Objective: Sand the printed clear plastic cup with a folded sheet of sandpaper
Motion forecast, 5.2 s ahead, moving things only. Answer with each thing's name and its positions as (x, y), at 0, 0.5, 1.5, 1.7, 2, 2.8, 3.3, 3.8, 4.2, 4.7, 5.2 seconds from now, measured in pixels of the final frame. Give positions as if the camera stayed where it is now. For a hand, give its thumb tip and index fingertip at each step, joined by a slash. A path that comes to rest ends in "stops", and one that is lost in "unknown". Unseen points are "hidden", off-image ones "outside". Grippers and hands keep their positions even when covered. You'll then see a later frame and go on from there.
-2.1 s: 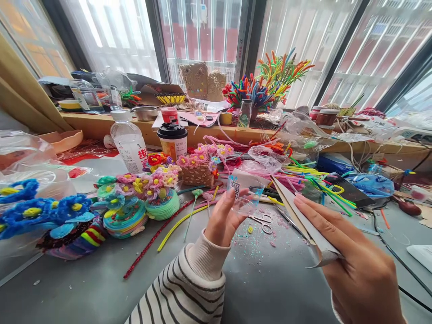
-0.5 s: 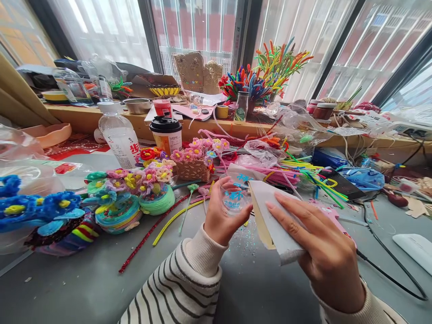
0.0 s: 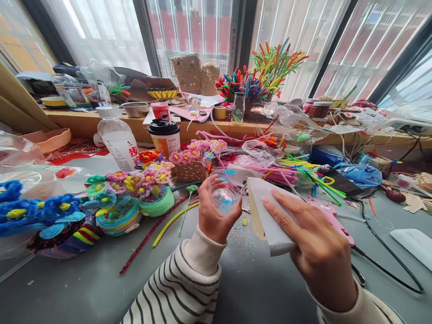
printed clear plastic cup: (225, 193) (220, 192) (223, 192) (225, 191) (226, 193) (225, 193) (228, 194) (226, 194) (223, 193) (231, 192) (234, 192)
folded sheet of sandpaper: (271, 214) (270, 221) (290, 203) (278, 209) (271, 210) (267, 228) (281, 215) (274, 221) (265, 240) (308, 208) (300, 206)
left hand: (242, 200)/(216, 178) (240, 203)/(210, 177) (240, 200)/(214, 178) (241, 200)/(215, 179) (242, 203)/(216, 180) (245, 205)/(219, 180) (245, 204)/(221, 180) (244, 205)/(218, 181) (245, 205)/(218, 180) (233, 198)/(230, 185) (216, 188)/(236, 181)
right hand: (294, 234)/(262, 209) (291, 234)/(264, 212) (307, 218)/(281, 195) (298, 218)/(274, 196) (286, 226)/(262, 206) (288, 233)/(264, 211) (296, 225)/(275, 203) (290, 235)/(266, 215) (289, 238)/(265, 217) (330, 222)/(310, 192) (314, 220)/(302, 192)

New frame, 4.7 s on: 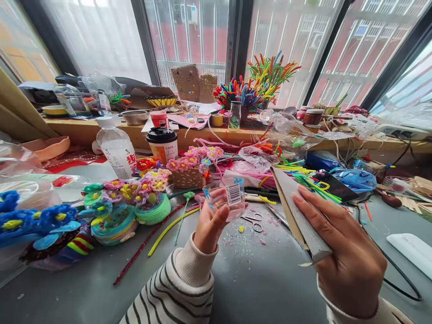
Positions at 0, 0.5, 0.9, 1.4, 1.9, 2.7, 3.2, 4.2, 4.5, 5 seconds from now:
printed clear plastic cup: (226, 199) (229, 199) (230, 199) (236, 200) (235, 201) (234, 203) (226, 191) (224, 194) (225, 196) (223, 201)
folded sheet of sandpaper: (299, 214) (292, 212) (289, 215) (297, 213) (291, 213) (282, 218) (293, 202) (273, 211) (272, 211) (267, 217)
left hand: (227, 205)/(226, 192) (211, 196)/(231, 188) (210, 195)/(236, 192) (219, 212)/(228, 186) (228, 218)/(224, 181) (226, 218)/(226, 184) (210, 188)/(225, 182) (222, 199)/(220, 179) (227, 205)/(222, 179) (220, 210)/(219, 181)
right hand: (321, 228)/(300, 199) (306, 226)/(293, 199) (304, 227)/(287, 200) (308, 228)/(293, 200) (307, 225)/(288, 200) (297, 230)/(282, 206) (309, 218)/(287, 192) (288, 221)/(269, 200) (288, 222)/(270, 201) (281, 227)/(263, 209)

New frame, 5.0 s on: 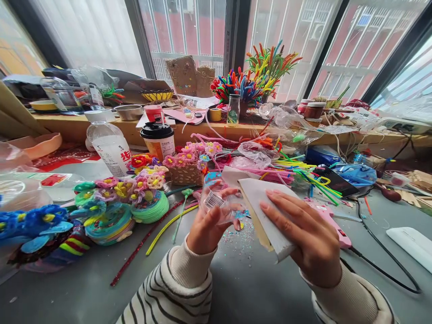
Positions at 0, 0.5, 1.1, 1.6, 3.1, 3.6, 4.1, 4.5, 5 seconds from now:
printed clear plastic cup: (222, 200) (228, 199) (227, 203) (229, 207) (217, 199) (215, 201) stops
folded sheet of sandpaper: (268, 216) (278, 206) (286, 206) (284, 207) (267, 223) (263, 231) (273, 220) (264, 226) (264, 227)
left hand: (219, 209)/(217, 179) (221, 207)/(216, 181) (228, 218)/(220, 186) (242, 226)/(221, 188) (204, 190)/(225, 192) (204, 190)/(224, 194) (207, 201)/(216, 192) (201, 191)/(223, 195) (202, 189)/(223, 197)
right hand: (282, 226)/(264, 208) (292, 217)/(277, 197) (299, 221)/(282, 201) (298, 220)/(283, 200) (280, 236)/(258, 220) (282, 242)/(259, 224) (291, 232)/(269, 215) (279, 243)/(258, 227) (277, 249)/(254, 230)

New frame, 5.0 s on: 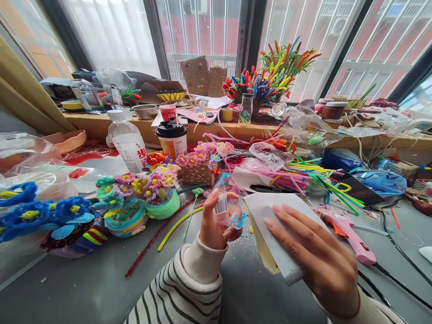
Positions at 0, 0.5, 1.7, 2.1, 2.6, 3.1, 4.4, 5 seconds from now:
printed clear plastic cup: (227, 203) (225, 204) (228, 207) (228, 209) (226, 204) (225, 203) (224, 200) (235, 207)
folded sheet of sandpaper: (279, 233) (279, 231) (282, 228) (274, 230) (283, 229) (275, 237) (278, 241) (289, 230)
left hand: (214, 189)/(236, 198) (210, 191)/(234, 197) (218, 194)/(237, 201) (221, 193)/(237, 200) (215, 188)/(234, 200) (216, 189)/(234, 200) (219, 190)/(234, 197) (228, 199)/(236, 190)
right hand: (294, 258)/(268, 235) (304, 251)/(278, 227) (304, 248)/(278, 226) (290, 250)/(266, 230) (304, 255)/(276, 230) (293, 263)/(266, 236) (299, 258)/(272, 234) (303, 248)/(278, 225)

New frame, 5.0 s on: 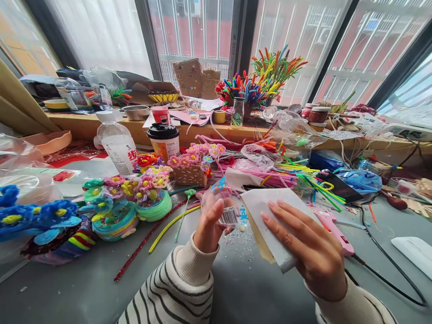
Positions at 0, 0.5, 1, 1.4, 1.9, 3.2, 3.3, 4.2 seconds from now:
printed clear plastic cup: (226, 207) (233, 198) (239, 204) (247, 204) (241, 206) (234, 230) (237, 233) (244, 221)
folded sheet of sandpaper: (275, 226) (288, 214) (289, 209) (289, 210) (282, 213) (269, 234) (273, 226) (282, 224)
left hand: (219, 199)/(228, 190) (240, 218)/(225, 183) (230, 207)/(235, 189) (232, 210)/(235, 185) (222, 195)/(232, 187) (235, 205)/(239, 203) (236, 206)/(242, 206) (231, 202)/(240, 198)
right hand: (288, 243)/(266, 222) (306, 224)/(289, 202) (308, 219)/(289, 195) (302, 221)/(289, 198) (297, 225)/(281, 202) (283, 243)/(264, 224) (287, 239)/(267, 222) (298, 236)/(282, 214)

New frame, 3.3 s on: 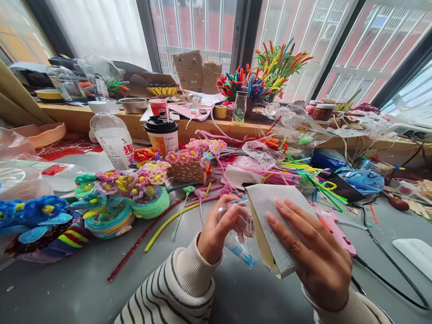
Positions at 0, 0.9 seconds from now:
printed clear plastic cup: (238, 234) (245, 221)
folded sheet of sandpaper: (276, 228) (287, 226)
left hand: (237, 206)/(243, 205) (232, 201)/(241, 196)
right hand: (291, 242)/(271, 224) (303, 238)/(287, 215)

